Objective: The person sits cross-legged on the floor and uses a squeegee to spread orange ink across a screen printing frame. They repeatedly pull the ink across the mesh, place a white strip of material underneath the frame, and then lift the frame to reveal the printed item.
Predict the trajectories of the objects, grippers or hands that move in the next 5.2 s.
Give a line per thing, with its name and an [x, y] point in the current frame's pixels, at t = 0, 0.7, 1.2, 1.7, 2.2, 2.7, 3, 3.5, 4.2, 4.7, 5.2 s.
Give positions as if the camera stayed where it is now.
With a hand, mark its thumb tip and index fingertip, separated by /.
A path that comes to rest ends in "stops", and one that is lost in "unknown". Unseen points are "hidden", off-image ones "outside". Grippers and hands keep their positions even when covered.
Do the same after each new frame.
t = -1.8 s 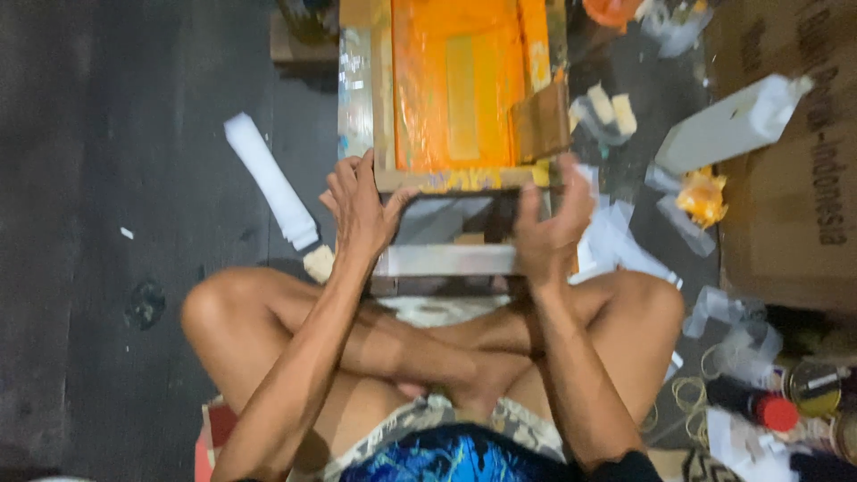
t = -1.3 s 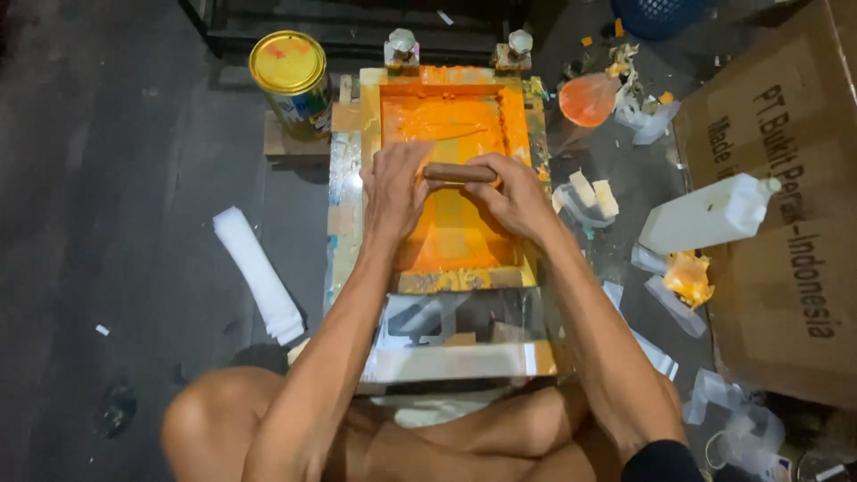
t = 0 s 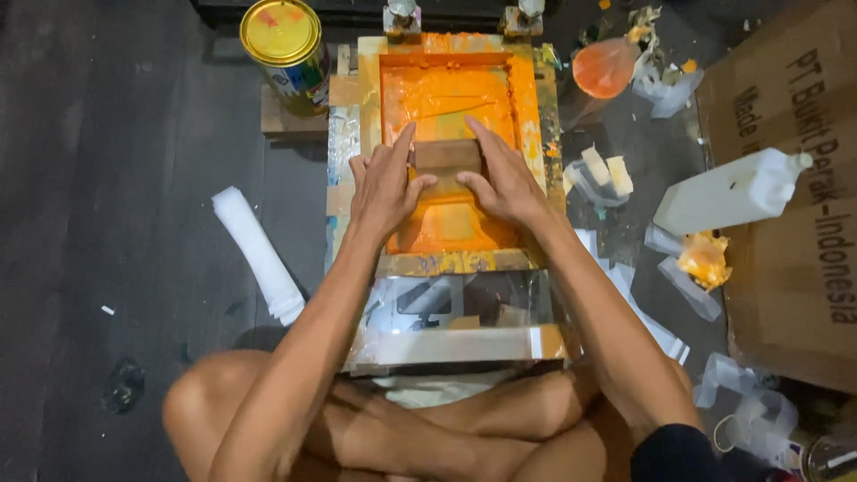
wooden squeegee: [446, 163] [454, 211] [447, 177] [447, 139] [458, 237] [443, 120] [450, 146] [452, 219] [448, 130] [458, 234] [450, 148]
left hand: [433, 178]/[409, 125] [418, 217]/[427, 194] [427, 196]/[413, 140] [416, 146]/[425, 130] [428, 251]/[429, 223] [428, 137]/[409, 87] [415, 146]/[422, 139] [432, 230]/[419, 208] [414, 136]/[421, 118] [419, 241]/[425, 214] [422, 155]/[415, 111]
right hand: [461, 172]/[466, 118] [468, 215]/[472, 198] [465, 195]/[471, 141] [453, 144]/[458, 131] [475, 249]/[478, 219] [466, 141]/[475, 87] [464, 144]/[468, 138] [468, 230]/[477, 203] [463, 133]/[463, 121] [471, 242]/[478, 221] [469, 161]/[476, 112]

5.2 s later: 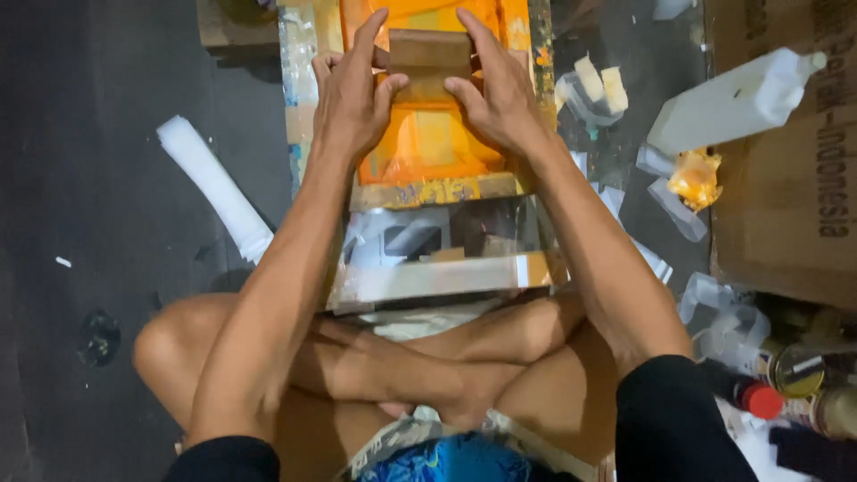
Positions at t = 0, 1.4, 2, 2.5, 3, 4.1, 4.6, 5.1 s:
wooden squeegee: [428, 62] [421, 26] [433, 136] [428, 102] [427, 21] [421, 14] [433, 169] [523, 124]
left hand: [397, 74]/[384, 15] [399, 43]/outside [392, 147]/[402, 121] [407, 117]/[390, 62] [389, 38]/[390, 9] [396, 36]/outside [393, 178]/[401, 152] [467, 140]/[452, 84]
right hand: [450, 79]/[458, 15] [446, 45]/outside [450, 140]/[449, 125] [447, 116]/[452, 61] [439, 32]/[450, 13] [439, 33]/outside [456, 177]/[448, 151] [515, 144]/[535, 152]

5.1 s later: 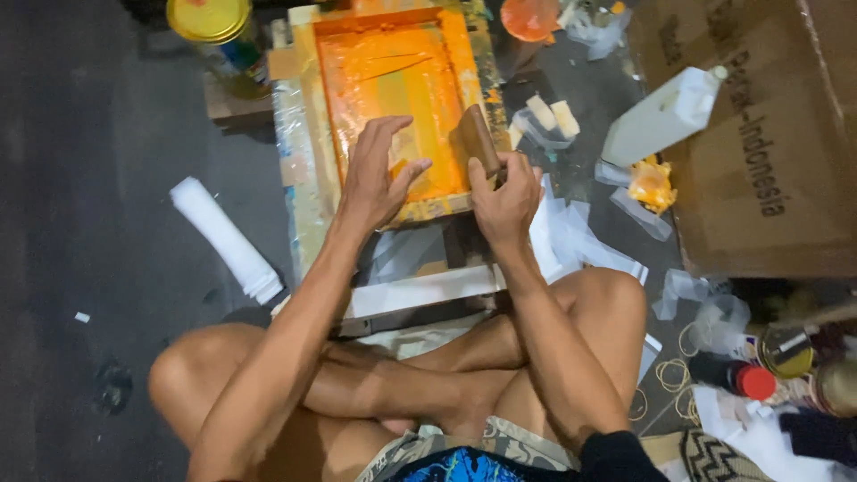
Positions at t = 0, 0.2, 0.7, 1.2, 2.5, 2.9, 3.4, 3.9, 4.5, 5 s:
orange-inked screen printing frame: [396, 107] [396, 107] [396, 107] [400, 146] [406, 93] [408, 134] [399, 108] stops
single translucent white strip: hidden hidden hidden hidden [395, 208] [454, 255] [367, 254] [122, 217] hidden hidden
left hand: [430, 160]/[411, 118] [481, 163]/[472, 125] [523, 213]/[526, 215] [373, 225]/[320, 184] [336, 163]/[279, 126] [358, 217]/[318, 191] [311, 224]/[299, 214] [165, 227]/[188, 236] [200, 251]/[206, 260] [196, 238]/[220, 253]
right hand: [473, 162]/[491, 166] [479, 159]/[501, 169] [559, 197]/[540, 195] [480, 198]/[465, 206] [415, 260]/[418, 259] [507, 231]/[508, 215] [435, 207]/[427, 198] [145, 229]/[128, 225] [252, 260]/[239, 264] [226, 241]/[243, 230]

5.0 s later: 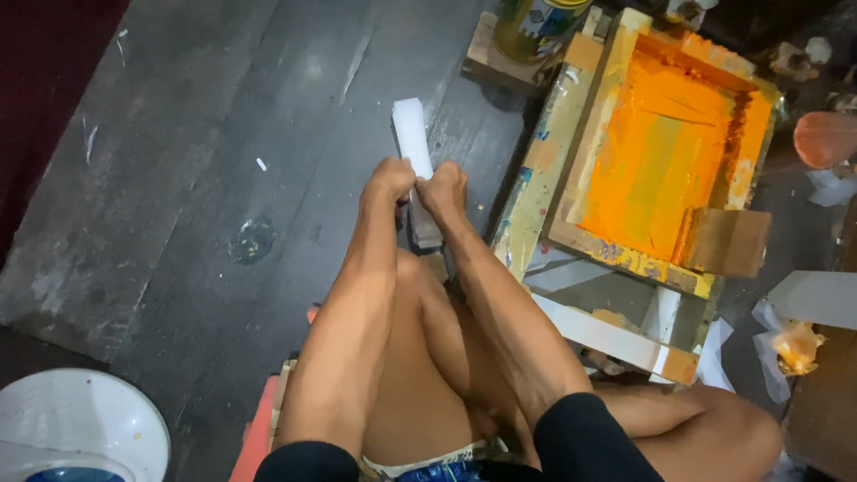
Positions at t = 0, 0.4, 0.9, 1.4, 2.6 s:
stack of white strips: [416, 163] [408, 169] [403, 176] [399, 182] [380, 182]
left hand: [404, 166]/[407, 188] [395, 158]/[397, 179] [354, 155]/[353, 174] [371, 117]/[348, 88] [339, 175]/[311, 156]
right hand: [418, 181]/[433, 178] [404, 184]/[417, 184] [414, 195]/[419, 172] [403, 201]/[393, 191] [433, 177]/[442, 165]

